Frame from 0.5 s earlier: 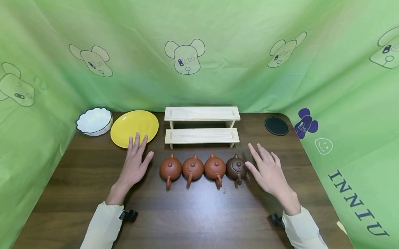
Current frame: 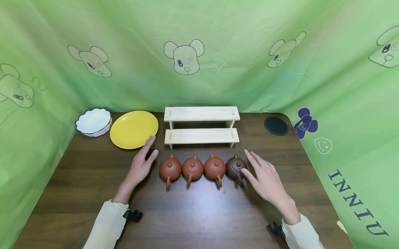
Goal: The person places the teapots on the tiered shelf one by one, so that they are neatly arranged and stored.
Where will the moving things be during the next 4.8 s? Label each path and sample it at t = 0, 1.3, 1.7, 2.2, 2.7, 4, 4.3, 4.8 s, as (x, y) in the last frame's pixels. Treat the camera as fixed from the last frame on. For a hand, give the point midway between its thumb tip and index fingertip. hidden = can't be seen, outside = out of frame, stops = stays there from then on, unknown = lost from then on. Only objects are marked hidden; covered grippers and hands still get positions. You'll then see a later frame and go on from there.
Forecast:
dark brown clay teapot: (236, 168) (236, 168) (236, 168) (237, 167) (237, 166) (226, 135) (215, 130) (203, 119)
left hand: (157, 143) (168, 138) stops
right hand: (248, 161) (249, 178) (245, 181) (241, 181) (243, 179) (233, 148) (220, 142) (206, 129)

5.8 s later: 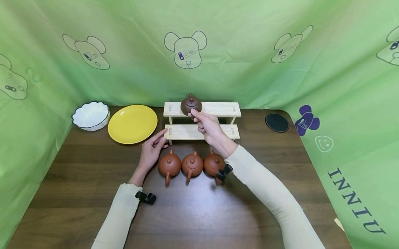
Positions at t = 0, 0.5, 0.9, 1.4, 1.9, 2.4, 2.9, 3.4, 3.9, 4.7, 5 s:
right hand: (192, 112) (192, 111) (198, 112) (208, 123) (219, 141) (223, 157) (225, 171) (224, 179) (218, 185) (218, 182) (219, 182)

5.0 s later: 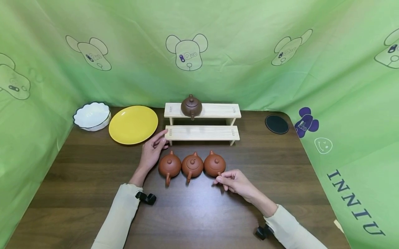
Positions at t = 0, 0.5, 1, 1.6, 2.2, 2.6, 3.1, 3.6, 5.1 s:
red clay teapot: (214, 165) (215, 163) (221, 152) (226, 133) (224, 117) (222, 111) (221, 108) stops
right hand: (219, 183) (220, 180) (225, 170) (228, 148) (225, 129) (223, 123) (221, 117) (220, 115) (227, 118)

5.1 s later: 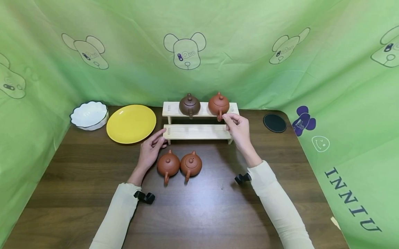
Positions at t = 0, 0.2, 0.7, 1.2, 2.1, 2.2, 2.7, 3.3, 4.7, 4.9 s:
right hand: (226, 117) (227, 118) (227, 129) (221, 146) (205, 169) (203, 171) (194, 182) (192, 182) (194, 179) (195, 179)

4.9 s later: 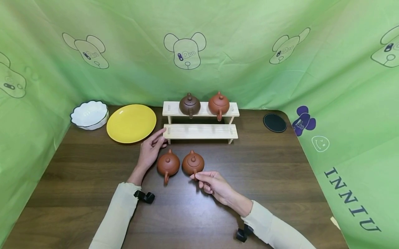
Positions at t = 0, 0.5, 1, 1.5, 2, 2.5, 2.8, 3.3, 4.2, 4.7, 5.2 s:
red clay teapot: (193, 163) (194, 162) (195, 148) (192, 139) (190, 132) (188, 127) stops
right hand: (195, 179) (197, 176) (196, 162) (194, 151) (189, 144) (187, 138) (187, 136) (187, 136) (194, 137) (192, 147) (193, 153)

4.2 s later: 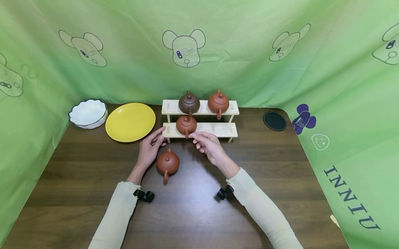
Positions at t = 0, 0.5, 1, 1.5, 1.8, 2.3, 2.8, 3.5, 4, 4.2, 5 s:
red clay teapot: (168, 163) (168, 163) (168, 163) (168, 163) (168, 163) (168, 163) (168, 163) (169, 163) (170, 163) (171, 163) (183, 157)
right hand: (194, 135) (191, 145) (192, 151) (187, 159) (182, 168) (175, 178) (168, 182) (166, 182) (172, 179) (173, 179) (184, 175)

